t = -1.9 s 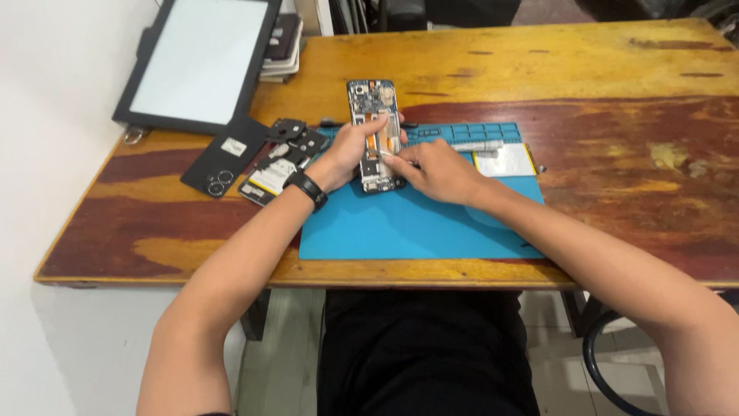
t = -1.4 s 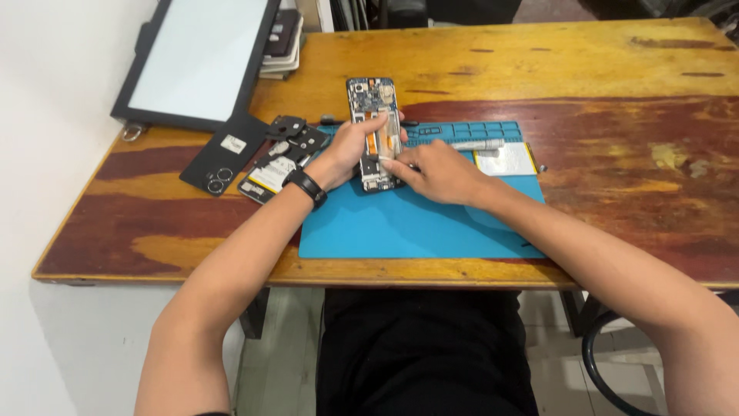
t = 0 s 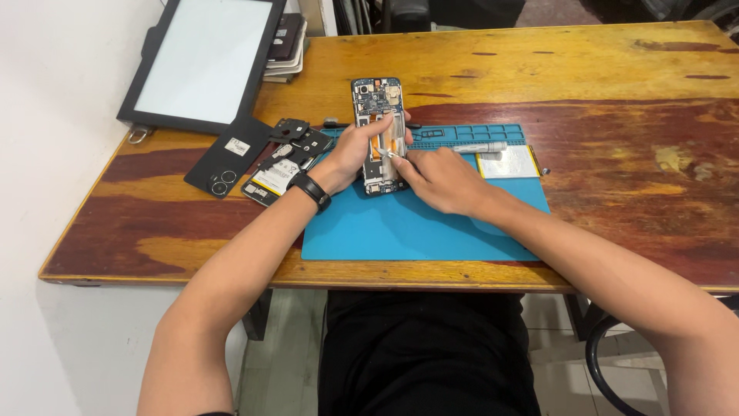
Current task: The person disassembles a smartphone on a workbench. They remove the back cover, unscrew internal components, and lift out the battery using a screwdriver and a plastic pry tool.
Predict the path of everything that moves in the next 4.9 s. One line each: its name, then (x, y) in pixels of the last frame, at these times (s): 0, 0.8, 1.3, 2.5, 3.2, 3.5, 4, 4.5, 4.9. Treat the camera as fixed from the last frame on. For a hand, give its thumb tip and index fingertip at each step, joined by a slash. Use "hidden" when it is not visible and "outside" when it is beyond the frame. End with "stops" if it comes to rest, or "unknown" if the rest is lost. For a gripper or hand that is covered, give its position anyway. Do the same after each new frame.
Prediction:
opened smartphone with exposed circuit board: (380, 135) (381, 150) stops
left hand: (387, 111)/(407, 118) (393, 129)/(404, 144) (396, 135)/(403, 153) stops
right hand: (396, 160)/(414, 178) (399, 158)/(403, 164) (396, 164)/(400, 168) (392, 166)/(400, 170) (392, 163)/(407, 171) stops

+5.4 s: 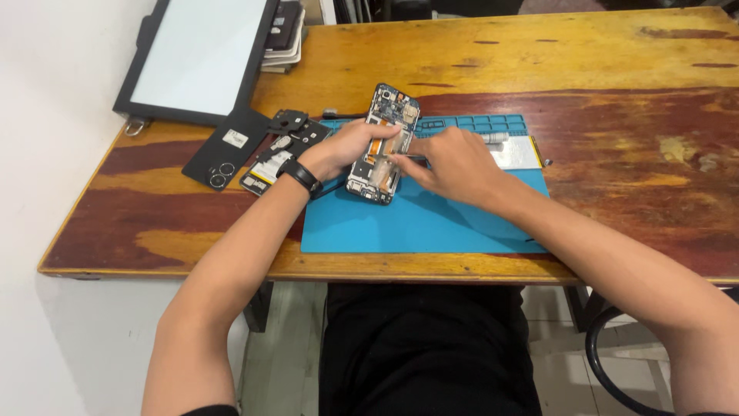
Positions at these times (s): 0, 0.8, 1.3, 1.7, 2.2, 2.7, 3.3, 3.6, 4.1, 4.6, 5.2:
left hand: (397, 127)/(402, 142) (398, 128)/(405, 149) (393, 115)/(405, 143) (366, 90)/(408, 127) (367, 88)/(409, 136) (368, 89)/(410, 125) (371, 90)/(408, 138) stops

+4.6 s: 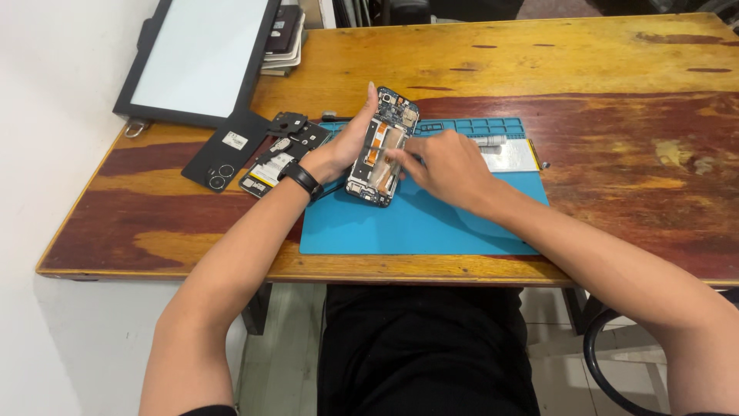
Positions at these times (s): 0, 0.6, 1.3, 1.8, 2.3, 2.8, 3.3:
thin metal pry tool with dark handle: (411, 155) (411, 156) (411, 159) (410, 161) (400, 172) (401, 174) (399, 180)
right hand: (389, 159)/(406, 167) (390, 162)/(411, 169) (392, 163)/(410, 170) (388, 164)/(409, 172) (384, 169)/(401, 171) (381, 174)/(397, 178) (378, 183)/(395, 186)

